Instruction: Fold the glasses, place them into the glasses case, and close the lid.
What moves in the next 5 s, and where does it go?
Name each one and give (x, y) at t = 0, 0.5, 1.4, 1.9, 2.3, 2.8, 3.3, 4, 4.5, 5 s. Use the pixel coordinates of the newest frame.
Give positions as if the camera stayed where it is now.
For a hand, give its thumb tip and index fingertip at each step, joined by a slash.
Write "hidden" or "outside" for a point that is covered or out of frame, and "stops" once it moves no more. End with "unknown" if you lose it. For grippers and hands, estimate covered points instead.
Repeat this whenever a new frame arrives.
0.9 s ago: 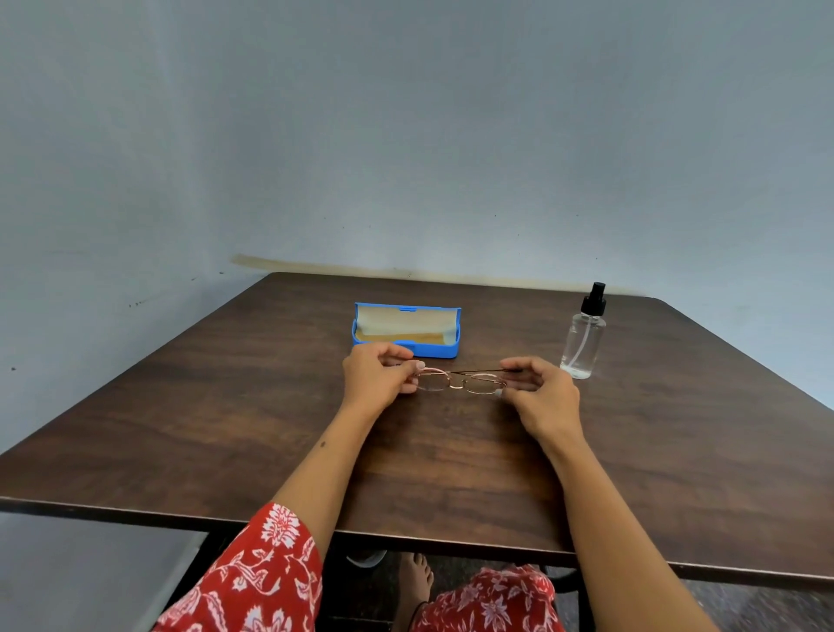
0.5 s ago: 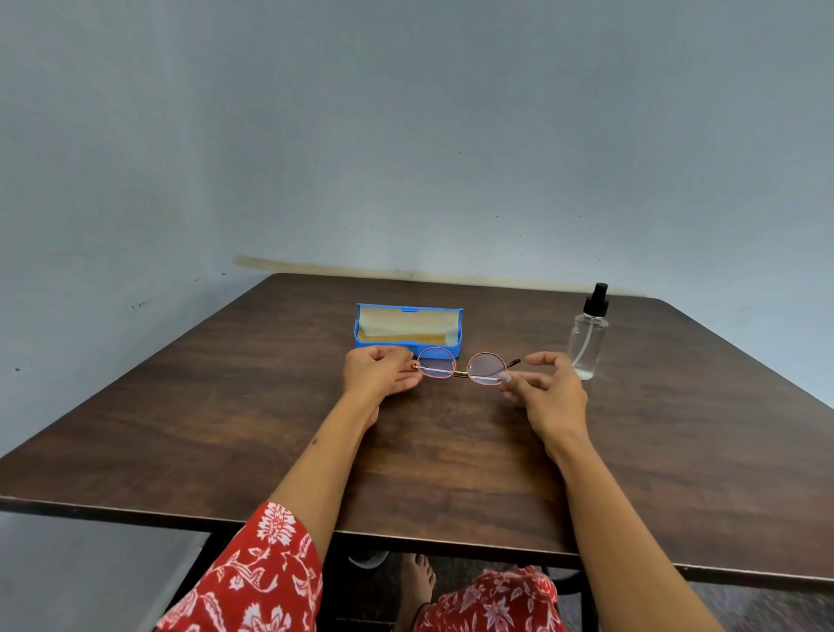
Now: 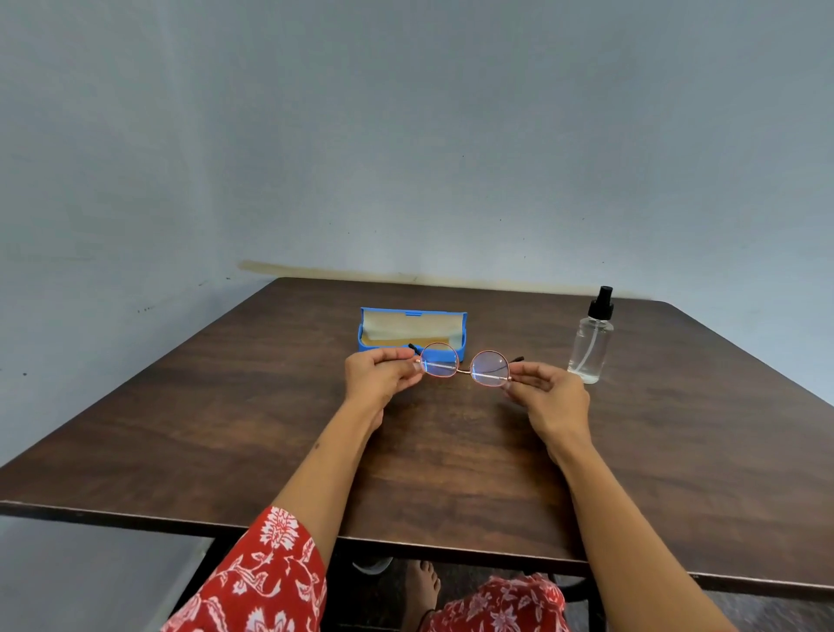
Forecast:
thin metal-framed glasses: (465, 369) (421, 337) (416, 335) (415, 344) (416, 345) (416, 345) (416, 345) (416, 345) (416, 345) hidden
blue glasses case: (412, 337) (412, 337) (412, 337) (412, 337) (412, 337) (412, 337) (417, 341) (460, 351) stops
left hand: (418, 371)/(415, 359) (379, 332)/(374, 323) (379, 328)/(378, 323) (372, 336)/(376, 333) (376, 336)/(378, 337) (365, 303)/(341, 305) (370, 294)/(371, 319) (419, 310)/(408, 324) (434, 329)/(409, 323) (437, 340)/(412, 327)
right hand: (502, 389)/(505, 371) (463, 346)/(465, 343) (463, 332)/(461, 328) (460, 338)/(457, 346) (461, 337)/(461, 339) (466, 310)/(488, 311) (461, 306)/(464, 310) (504, 332)/(506, 332) (500, 329)/(515, 333) (497, 335)/(516, 330)

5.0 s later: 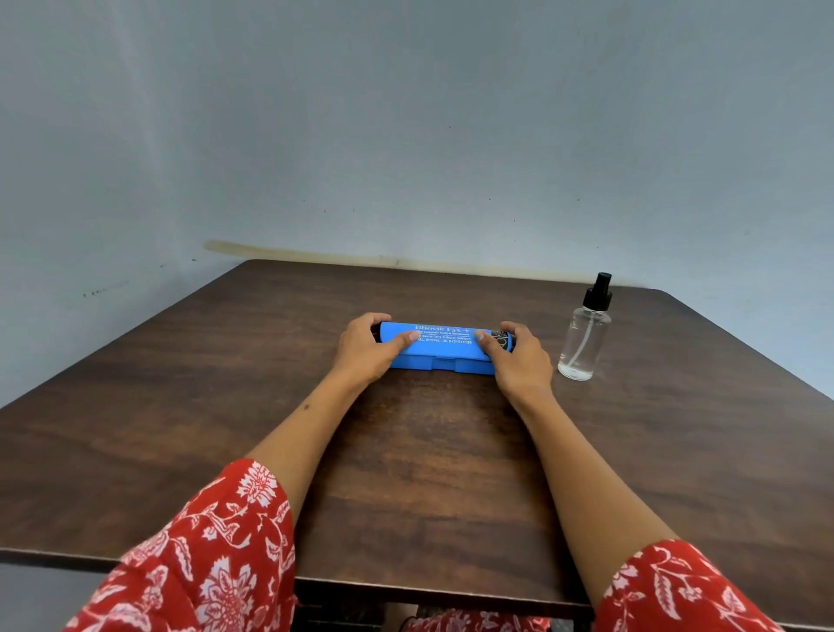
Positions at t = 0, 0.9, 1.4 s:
left hand: (415, 330)/(388, 316) (414, 336)/(390, 317) (398, 320)/(383, 310)
right hand: (482, 326)/(503, 320) (475, 334)/(503, 322) (565, 332)/(638, 334)

